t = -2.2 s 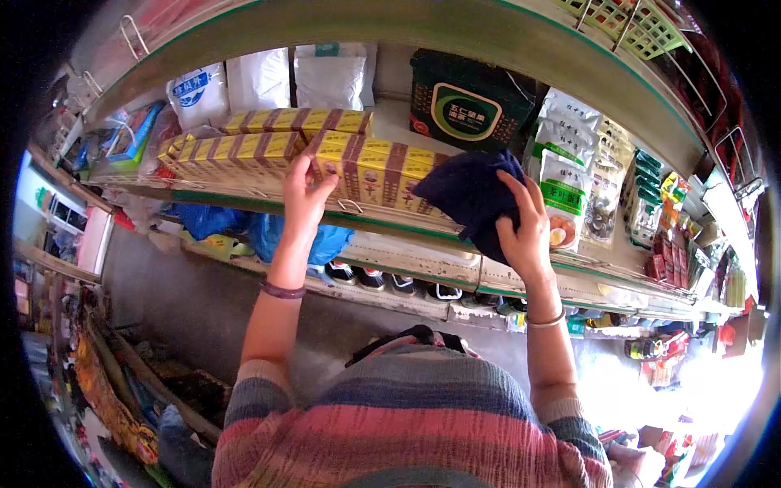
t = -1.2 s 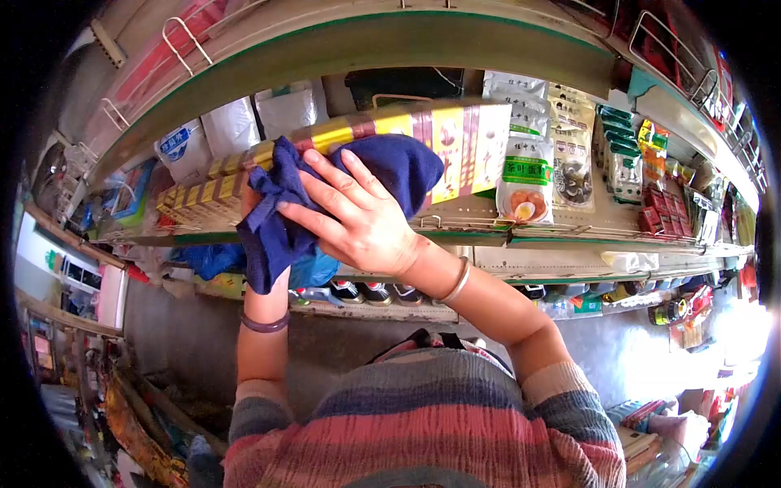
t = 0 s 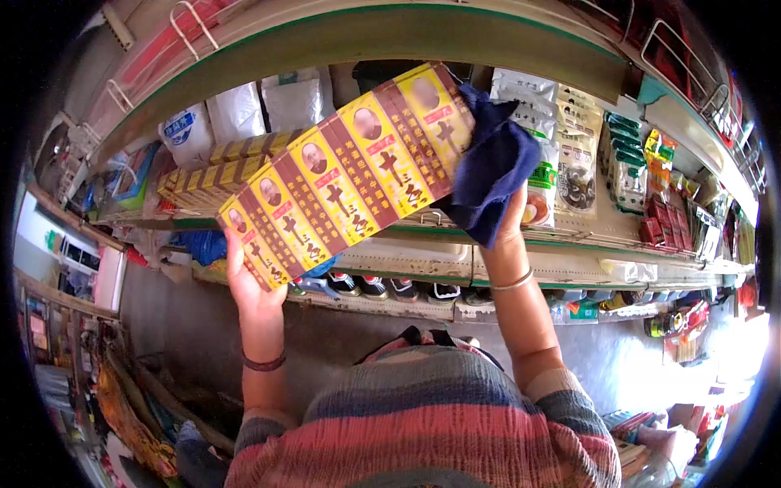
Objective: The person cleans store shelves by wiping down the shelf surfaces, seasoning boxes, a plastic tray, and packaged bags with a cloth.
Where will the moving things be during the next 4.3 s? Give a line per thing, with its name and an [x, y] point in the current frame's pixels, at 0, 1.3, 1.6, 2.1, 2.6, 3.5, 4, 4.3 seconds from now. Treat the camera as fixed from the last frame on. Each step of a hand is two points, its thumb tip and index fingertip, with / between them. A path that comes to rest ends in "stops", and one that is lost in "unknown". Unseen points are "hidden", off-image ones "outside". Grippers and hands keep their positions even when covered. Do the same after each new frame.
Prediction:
dark blue cloth: [491, 165] [315, 201] [426, 175] [464, 141] [432, 181] stops
long yellow and brown seasoning pack: [348, 177] [398, 233] [383, 276] [321, 271] [408, 309] hidden hidden hidden
left hand: [227, 233]/[247, 205] [280, 280]/[303, 257] [262, 291]/[278, 275] [212, 318]/[217, 296] [322, 308]/[316, 285] [498, 225]/[493, 218] [494, 227]/[489, 221] [495, 233]/[492, 228]
right hand: [529, 153]/[475, 120] [374, 229]/[339, 215] [449, 205]/[411, 177] [454, 147]/[450, 130] [489, 319]/[492, 285] [561, 238]/[566, 231] [552, 237]/[555, 233] [551, 241]/[553, 238]

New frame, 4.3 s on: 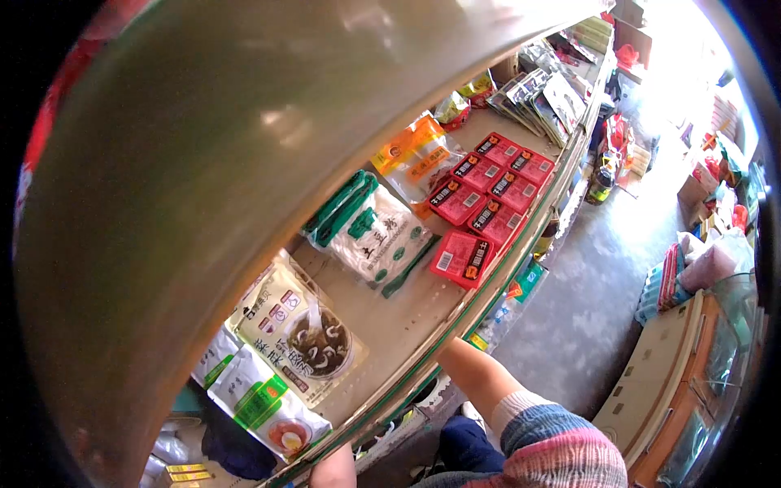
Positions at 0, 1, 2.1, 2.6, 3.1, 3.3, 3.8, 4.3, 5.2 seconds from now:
dark blue cloth: [237, 447] [237, 447] [237, 447] [237, 447] [192, 484] outside outside outside outside
long yellow and brown seasoning pack: [179, 461] [179, 461] [154, 463] outside outside outside outside outside outside
left hand: [343, 392]/[340, 386] outside unknown
right hand: [402, 332]/[402, 324] outside outside/[154, 474] outside/[178, 474] outside/[155, 479] unknown

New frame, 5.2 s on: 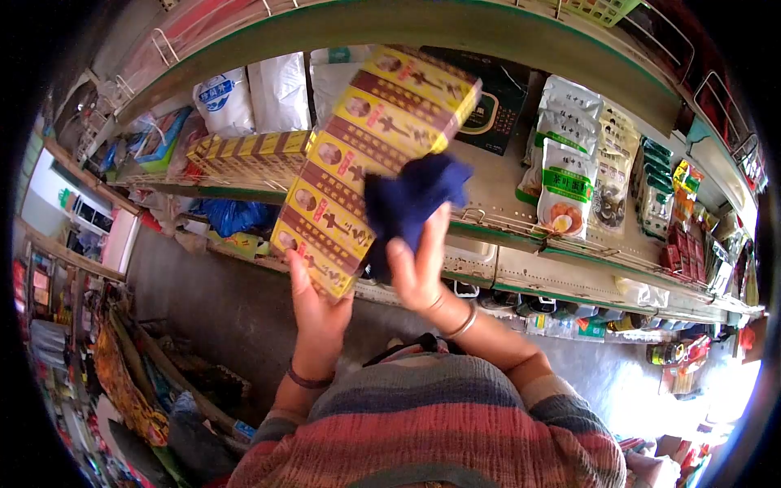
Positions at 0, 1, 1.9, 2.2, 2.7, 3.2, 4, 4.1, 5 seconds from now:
dark blue cloth: [412, 201] hidden [458, 166] stops
long yellow and brown seasoning pack: [366, 165] [365, 202] [383, 301] [460, 313] [556, 269] hidden hidden hidden hidden
left hand: [286, 253]/[308, 225] [309, 286]/[341, 269] [272, 312]/[285, 288] [389, 301]/[387, 283] [501, 262]/[503, 248] [497, 228]/[493, 223] [480, 230]/[474, 226] [480, 230]/[474, 225] [502, 235]/[497, 230]
right hand: [390, 244]/[412, 194] [362, 235]/[342, 229] [487, 237]/[482, 213] [523, 328]/[526, 307] [589, 293]/[605, 276] [581, 245]/[584, 241] [573, 249]/[576, 247] [573, 250]/[576, 248] [583, 260]/[585, 257]

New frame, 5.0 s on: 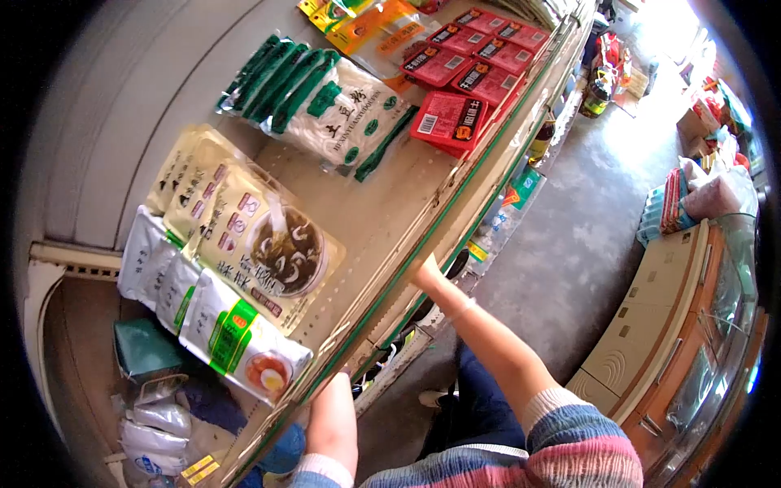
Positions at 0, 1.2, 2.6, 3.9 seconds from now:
long yellow and brown seasoning pack: [201, 472] [201, 472] outside outside
left hand: [327, 324]/[322, 319] outside outside outside
right hand: [390, 255]/[392, 244] outside outside [205, 416]/[193, 401]

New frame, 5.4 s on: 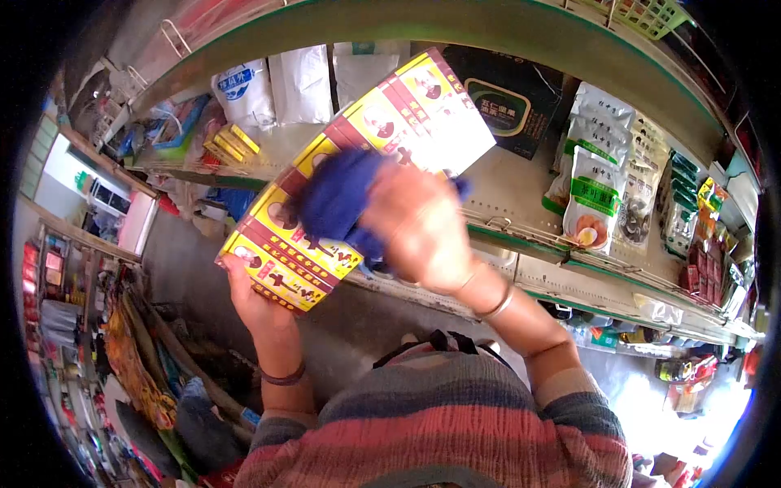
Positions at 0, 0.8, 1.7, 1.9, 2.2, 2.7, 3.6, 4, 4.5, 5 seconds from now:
dark blue cloth: [348, 201] [390, 293] [468, 164] stops
long yellow and brown seasoning pack: [360, 177] [379, 183] [386, 303] [441, 313] [533, 302] [586, 272] hidden hidden hidden hidden
left hand: [222, 260]/[251, 224] [257, 259]/[284, 230] [272, 328]/[272, 298] [357, 314]/[349, 285] [470, 300]/[468, 272] [551, 263]/[550, 249] [528, 223]/[526, 223] [534, 237]/[530, 235] [528, 273]/[526, 265] [423, 281]/[430, 271]
right hand: [386, 234]/[370, 212] [383, 238]/[358, 220] [477, 298]/[475, 259] [502, 332]/[506, 307] [572, 326]/[586, 306] [607, 285]/[616, 276] [599, 259]/[601, 254] [609, 269]/[612, 265] [561, 314]/[563, 307] [471, 291]/[465, 278]

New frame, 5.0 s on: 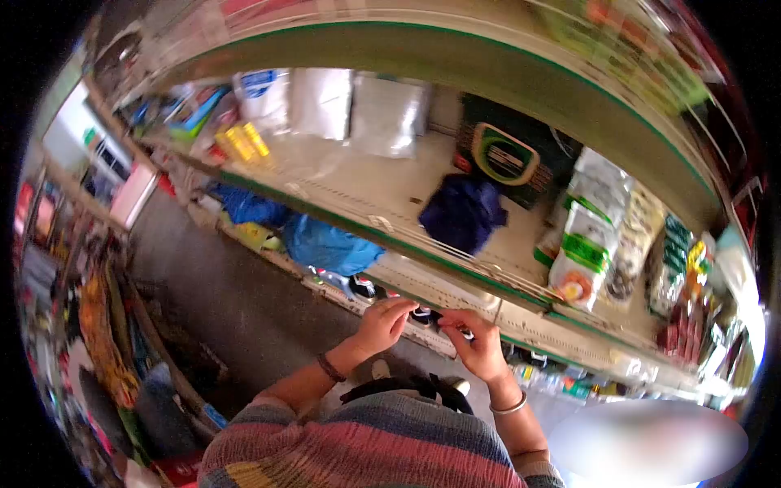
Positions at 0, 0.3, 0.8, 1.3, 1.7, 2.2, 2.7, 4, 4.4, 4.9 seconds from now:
small yellow seasoning boxes in clear wrap: [243, 143] [243, 143] [243, 143] [243, 139] [244, 135] [291, 185] [477, 358] hidden hidden hidden
left hand: [405, 313]/[413, 305] [292, 243]/[291, 227] [226, 144]/[198, 133] [232, 143]/[214, 124] [230, 139]/[215, 119] [249, 207]/[239, 159] [461, 361]/[476, 337] [518, 330]/[515, 318] [443, 357]/[447, 345] [454, 172]/[436, 133]
right hand: [451, 330]/[447, 317] [359, 248]/[350, 234] [290, 167]/[294, 142] [285, 148]/[294, 126] [257, 141]/[267, 125] [305, 197]/[298, 170] [503, 384]/[509, 366] [563, 326]/[567, 321] [521, 372]/[521, 365] [493, 220]/[509, 188]

